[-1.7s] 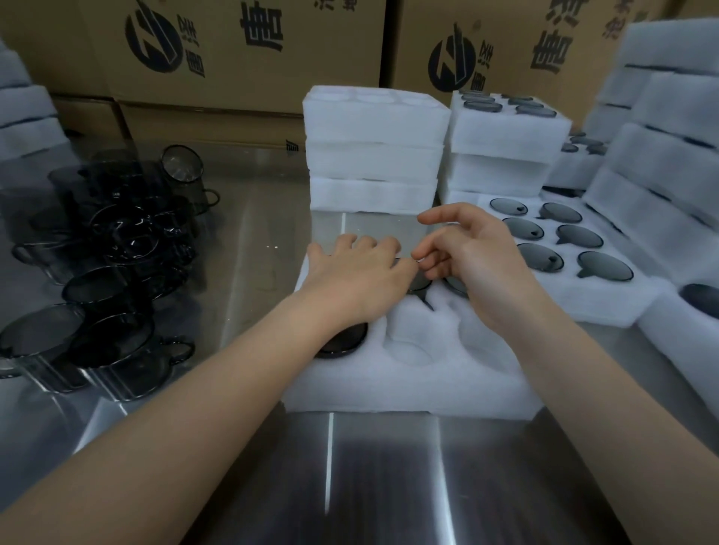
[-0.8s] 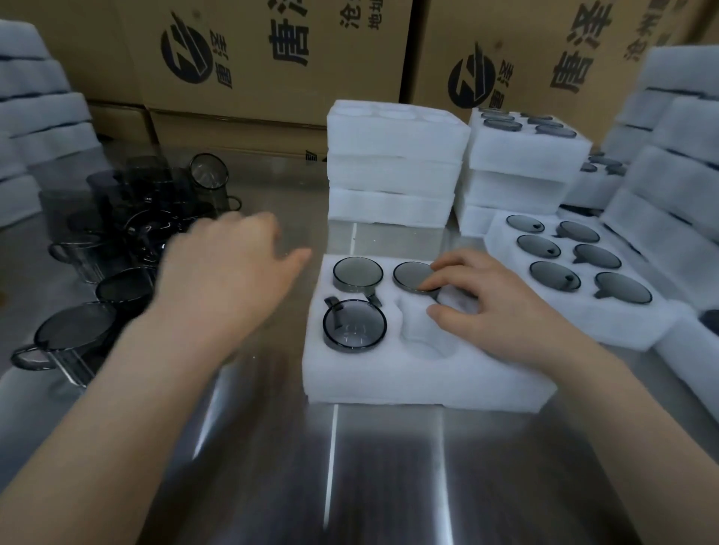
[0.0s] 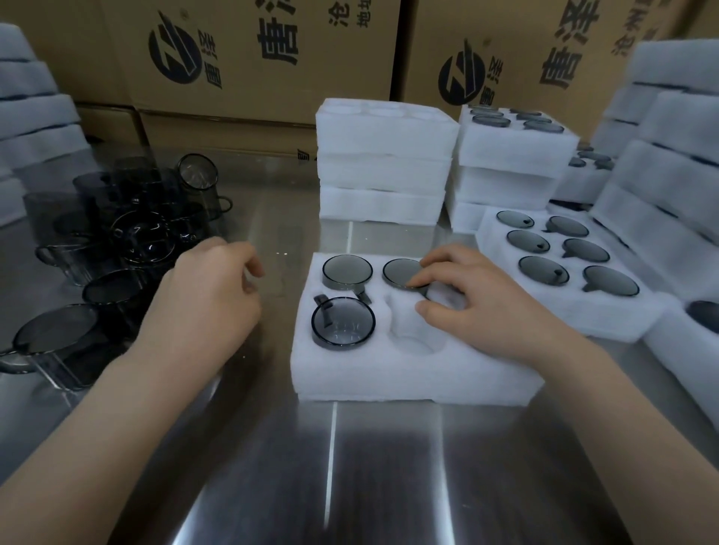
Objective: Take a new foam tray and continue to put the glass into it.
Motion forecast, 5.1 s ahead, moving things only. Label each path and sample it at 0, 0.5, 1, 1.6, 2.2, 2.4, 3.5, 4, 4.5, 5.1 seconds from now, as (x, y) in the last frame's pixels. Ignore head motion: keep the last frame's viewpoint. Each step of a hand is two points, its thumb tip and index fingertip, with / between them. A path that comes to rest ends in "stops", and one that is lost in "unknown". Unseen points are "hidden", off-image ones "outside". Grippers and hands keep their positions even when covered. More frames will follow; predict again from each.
smoky glass mug: hidden (438, 227) (430, 234) (419, 240) (403, 224) (418, 236) (407, 247) (401, 217) (411, 228) (393, 200)
left hand: (236, 286)/(258, 275) (402, 222)/(448, 202) (430, 264)/(425, 206) (411, 278)/(422, 208) (398, 264)/(405, 204) (405, 274)/(419, 201) (412, 283)/(422, 210) (398, 258)/(400, 198) (409, 271)/(405, 208) (403, 234)/(391, 196)
right hand: (415, 304)/(404, 285) (481, 206)/(466, 195) (453, 216)/(445, 220) (400, 210)/(421, 216) (424, 223)/(402, 204) (429, 207)/(430, 221) (406, 207)/(437, 222) (424, 223)/(416, 189) (440, 194)/(439, 213) (431, 203)/(412, 223)

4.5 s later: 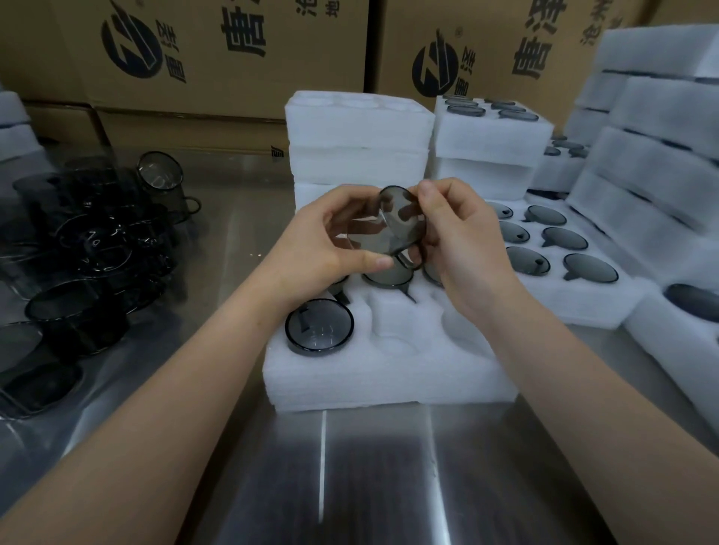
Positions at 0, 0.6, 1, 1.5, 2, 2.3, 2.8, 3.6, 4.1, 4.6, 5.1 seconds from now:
smoky glass mug: (388, 222) (368, 193) (371, 200) (378, 207) (388, 210) (391, 218) (398, 222) (395, 232) (392, 228) (397, 238) (374, 208)
left hand: (388, 267)/(381, 202) (381, 229)/(366, 190) (361, 190)/(387, 211) (388, 236)/(382, 199) (385, 230)/(375, 168) (403, 259)/(401, 176) (390, 263)/(397, 189) (399, 275)/(421, 184) (415, 272)/(387, 164) (414, 289)/(425, 174) (400, 259)/(384, 162)
right hand: (417, 186)/(417, 205) (407, 195)/(389, 217) (390, 211)/(382, 197) (410, 178)/(414, 242) (397, 190)/(385, 180) (403, 188)/(381, 194) (421, 185)/(387, 195) (411, 189)/(379, 197) (387, 226)/(385, 191) (410, 194)/(402, 192) (399, 200)/(383, 187)

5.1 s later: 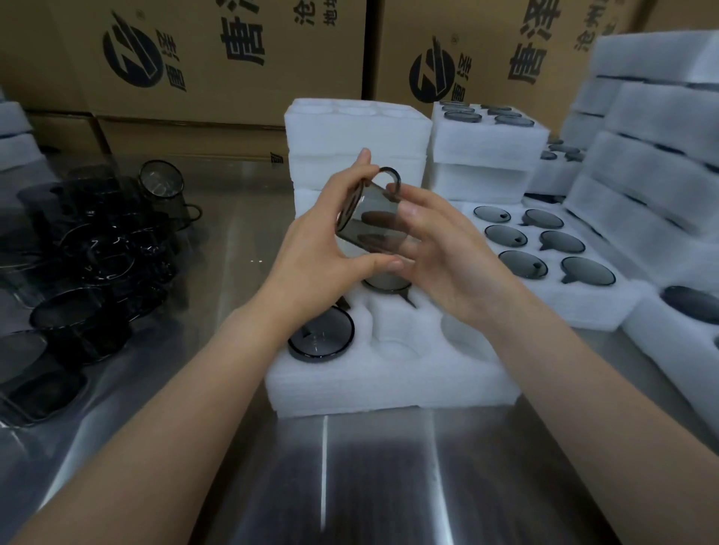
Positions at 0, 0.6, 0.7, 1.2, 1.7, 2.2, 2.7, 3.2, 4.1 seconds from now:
smoky glass mug: (373, 214) (408, 237) (403, 274) (389, 307) (386, 328) (389, 333) stops
left hand: (399, 264)/(382, 169) (328, 194)/(333, 227) (323, 228)/(327, 243) (332, 248)/(332, 262) (335, 248)/(337, 257) (332, 247)/(336, 254) (319, 241)/(321, 247) (183, 231)/(146, 210) (137, 227)/(160, 213)
right hand: (397, 207)/(382, 193) (420, 215)/(411, 191) (406, 249)/(387, 228) (358, 315)/(364, 289) (349, 339)/(358, 305) (441, 257)/(424, 256) (439, 259)/(423, 263) (433, 260)/(422, 259) (432, 261)/(421, 259)

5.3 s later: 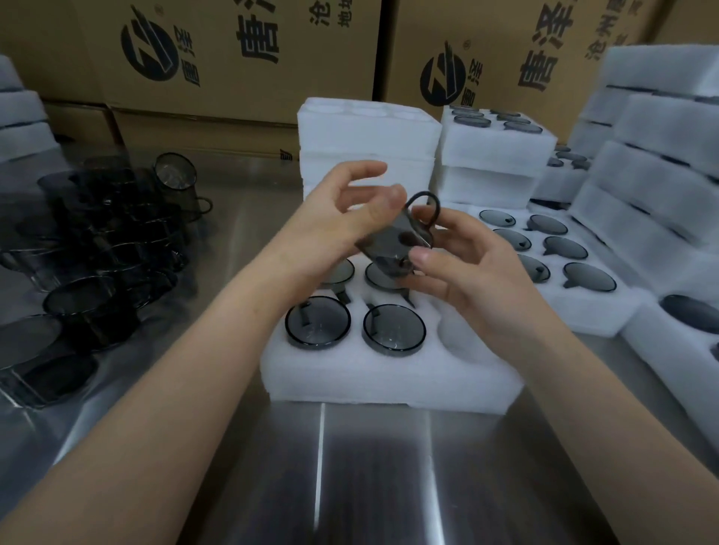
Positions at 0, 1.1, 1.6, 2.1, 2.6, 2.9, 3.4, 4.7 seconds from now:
smoky glass mug: (395, 239) (387, 244) (382, 227) (388, 225) (395, 247) (406, 273) (398, 242) (406, 261)
left hand: (405, 195)/(393, 176) (376, 280)/(401, 212) (384, 264)/(397, 192) (379, 217)/(400, 210) (389, 250)/(406, 213) (393, 289)/(423, 230) (392, 243)/(406, 211) (391, 300)/(412, 231)
right hand: (412, 254)/(412, 214) (416, 223)/(438, 272) (422, 241)/(404, 264) (401, 259)/(400, 251) (400, 246)/(410, 219) (415, 211)/(434, 249) (413, 249)/(412, 223) (419, 224)/(435, 234)

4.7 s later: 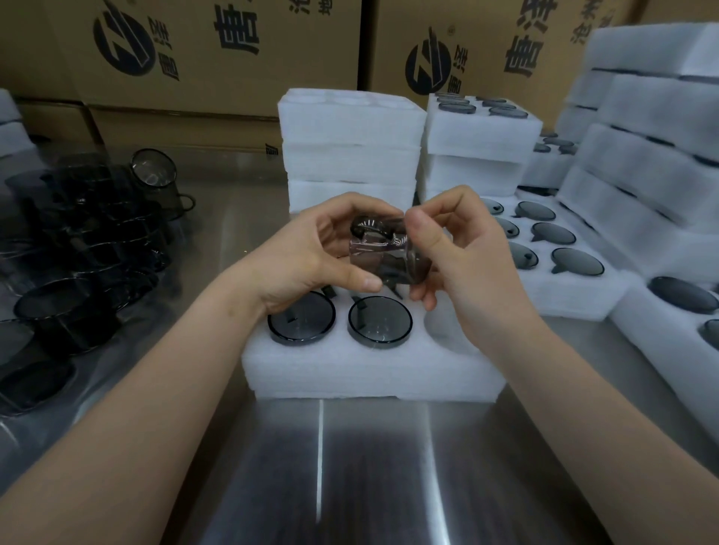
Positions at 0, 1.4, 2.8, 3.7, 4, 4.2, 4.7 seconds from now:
smoky glass mug: (388, 249) (385, 243) (423, 228) (416, 237) (420, 235) (408, 226) (398, 224)
left hand: (376, 291)/(395, 220) (411, 296)/(399, 199) (423, 257)/(421, 181) (429, 268)/(424, 177) (413, 270)/(422, 184) (401, 263)/(406, 167) (419, 250)/(405, 174)
right hand: (400, 211)/(418, 222) (377, 235)/(382, 220) (459, 185)/(406, 207) (440, 186)/(400, 190) (442, 194)/(422, 204) (430, 195)/(413, 196) (413, 207)/(406, 205)

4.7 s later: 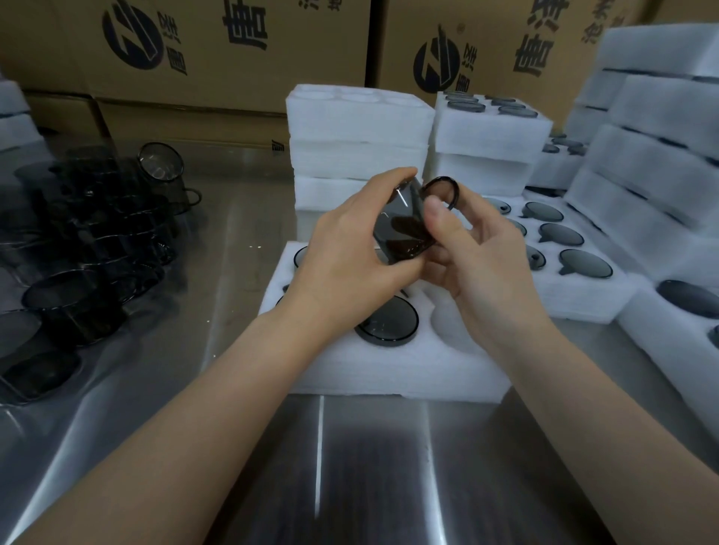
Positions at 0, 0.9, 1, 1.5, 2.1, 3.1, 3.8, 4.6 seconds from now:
white foam tray: (386, 336) (386, 336) (386, 336) (386, 336) (386, 336) (377, 317) (376, 315) (369, 305)
smoky glass mug: (407, 221) (440, 231) (439, 234) (424, 213) (462, 294) (440, 308) (440, 305) (440, 302)
left hand: (427, 248)/(414, 171) (421, 249)/(414, 159) (412, 233)/(422, 169) (414, 232)/(403, 175) (347, 207)/(353, 200) (308, 232)/(303, 229) (304, 230)/(304, 230) (289, 243)/(282, 257)
right hand: (423, 205)/(415, 203) (443, 205)/(435, 168) (449, 199)/(427, 172) (451, 199)/(425, 173) (440, 255)/(449, 262) (402, 279)/(412, 280) (387, 284)/(393, 241) (428, 267)/(424, 238)

